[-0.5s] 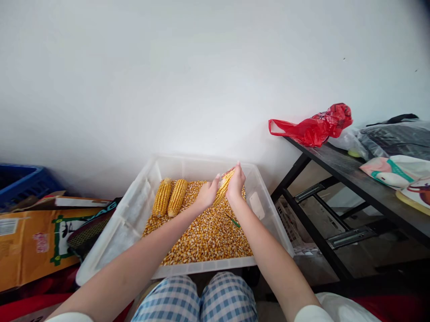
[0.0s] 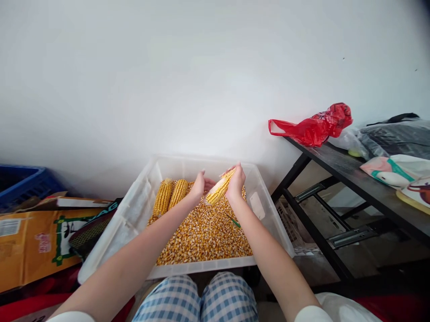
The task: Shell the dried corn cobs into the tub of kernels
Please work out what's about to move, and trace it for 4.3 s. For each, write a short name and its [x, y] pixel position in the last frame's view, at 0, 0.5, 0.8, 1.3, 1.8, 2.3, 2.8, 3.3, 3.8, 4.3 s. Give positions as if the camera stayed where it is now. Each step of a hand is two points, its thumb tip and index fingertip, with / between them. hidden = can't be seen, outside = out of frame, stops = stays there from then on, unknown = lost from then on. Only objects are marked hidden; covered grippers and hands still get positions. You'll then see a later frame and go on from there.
partly shelled corn cob: [220, 187] [220, 187] [226, 183] [220, 189] [226, 183] [222, 186] [220, 186] [229, 182] [222, 186] [226, 178]
left hand: [206, 172]/[216, 185] [206, 175]/[216, 188] [221, 176]/[220, 191] [209, 179]/[217, 189] [223, 179]/[222, 191] [215, 180]/[221, 185] [207, 179]/[214, 186] [222, 178]/[221, 190] [210, 173]/[216, 184] [213, 174]/[218, 176]
right hand: [241, 164]/[233, 171] [242, 163]/[233, 170] [245, 165]/[238, 171] [237, 165]/[229, 173] [242, 166]/[235, 172] [237, 162]/[230, 170] [235, 164]/[227, 172] [244, 168]/[239, 172] [238, 165]/[233, 171] [247, 174]/[240, 173]

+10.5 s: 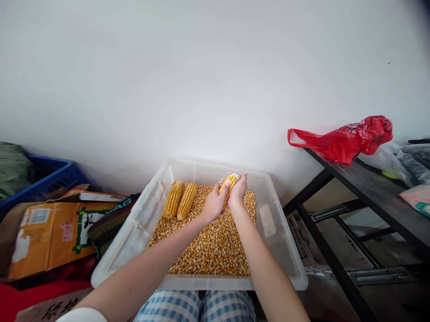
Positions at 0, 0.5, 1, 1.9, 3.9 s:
partly shelled corn cob: [228, 187] [225, 193] [207, 182] [195, 180] [194, 186]
left hand: [228, 186]/[227, 192] [224, 182]/[234, 191] [206, 171]/[216, 180] [192, 163]/[198, 169] unknown
right hand: [246, 173]/[231, 174] [244, 172]/[229, 175] [208, 181]/[206, 174] [199, 186]/[194, 185] [203, 184]/[200, 185]

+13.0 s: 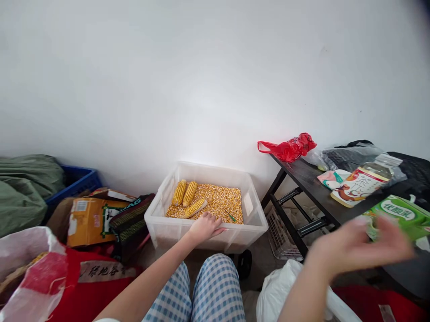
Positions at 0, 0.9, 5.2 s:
right hand: [337, 225]/[356, 220] [260, 215]/[262, 213] unknown

